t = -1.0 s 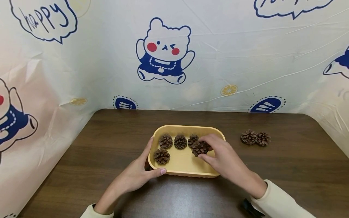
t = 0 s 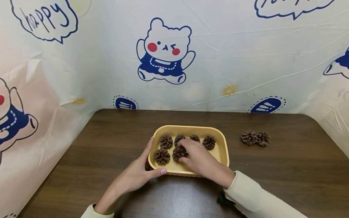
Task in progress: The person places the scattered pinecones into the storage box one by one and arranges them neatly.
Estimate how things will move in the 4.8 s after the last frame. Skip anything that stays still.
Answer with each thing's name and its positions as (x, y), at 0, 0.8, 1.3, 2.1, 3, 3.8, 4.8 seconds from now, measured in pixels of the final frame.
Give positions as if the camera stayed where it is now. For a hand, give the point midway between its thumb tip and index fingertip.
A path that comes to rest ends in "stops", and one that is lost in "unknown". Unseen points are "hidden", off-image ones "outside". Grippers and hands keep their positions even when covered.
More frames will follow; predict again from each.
right hand: (174, 153) (171, 155) (172, 155) (174, 155) (182, 150) (217, 138) (250, 133)

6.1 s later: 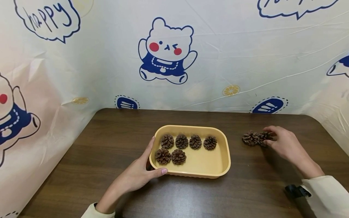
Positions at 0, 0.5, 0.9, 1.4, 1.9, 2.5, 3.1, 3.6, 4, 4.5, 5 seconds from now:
brown pinecone: (266, 139) (265, 139) (266, 138) (268, 135) (254, 134) (229, 142) (209, 149) (199, 153) (197, 154) stops
right hand: (260, 136) (260, 137) (263, 135) (262, 133) (248, 133) (224, 141) (202, 150) (194, 153) (192, 153) stops

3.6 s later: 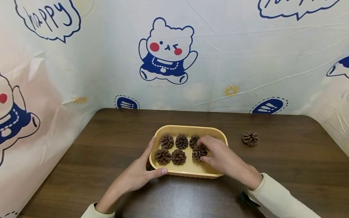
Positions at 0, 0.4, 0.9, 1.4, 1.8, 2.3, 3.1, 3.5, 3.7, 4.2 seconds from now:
right hand: (194, 153) (192, 154) (190, 155) (189, 154) (189, 153) (189, 153) (217, 139) (229, 136) (233, 135) (240, 133)

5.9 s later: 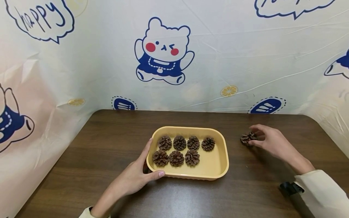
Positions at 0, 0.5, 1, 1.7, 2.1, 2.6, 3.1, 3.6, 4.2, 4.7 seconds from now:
brown pinecone: (249, 139) (248, 138) (249, 138) (247, 135) (243, 134) (238, 134) (232, 135) (221, 140) (212, 146) (209, 150)
right hand: (244, 136) (243, 136) (243, 136) (240, 134) (238, 133) (233, 132) (227, 134) (215, 140) (207, 147) (203, 151)

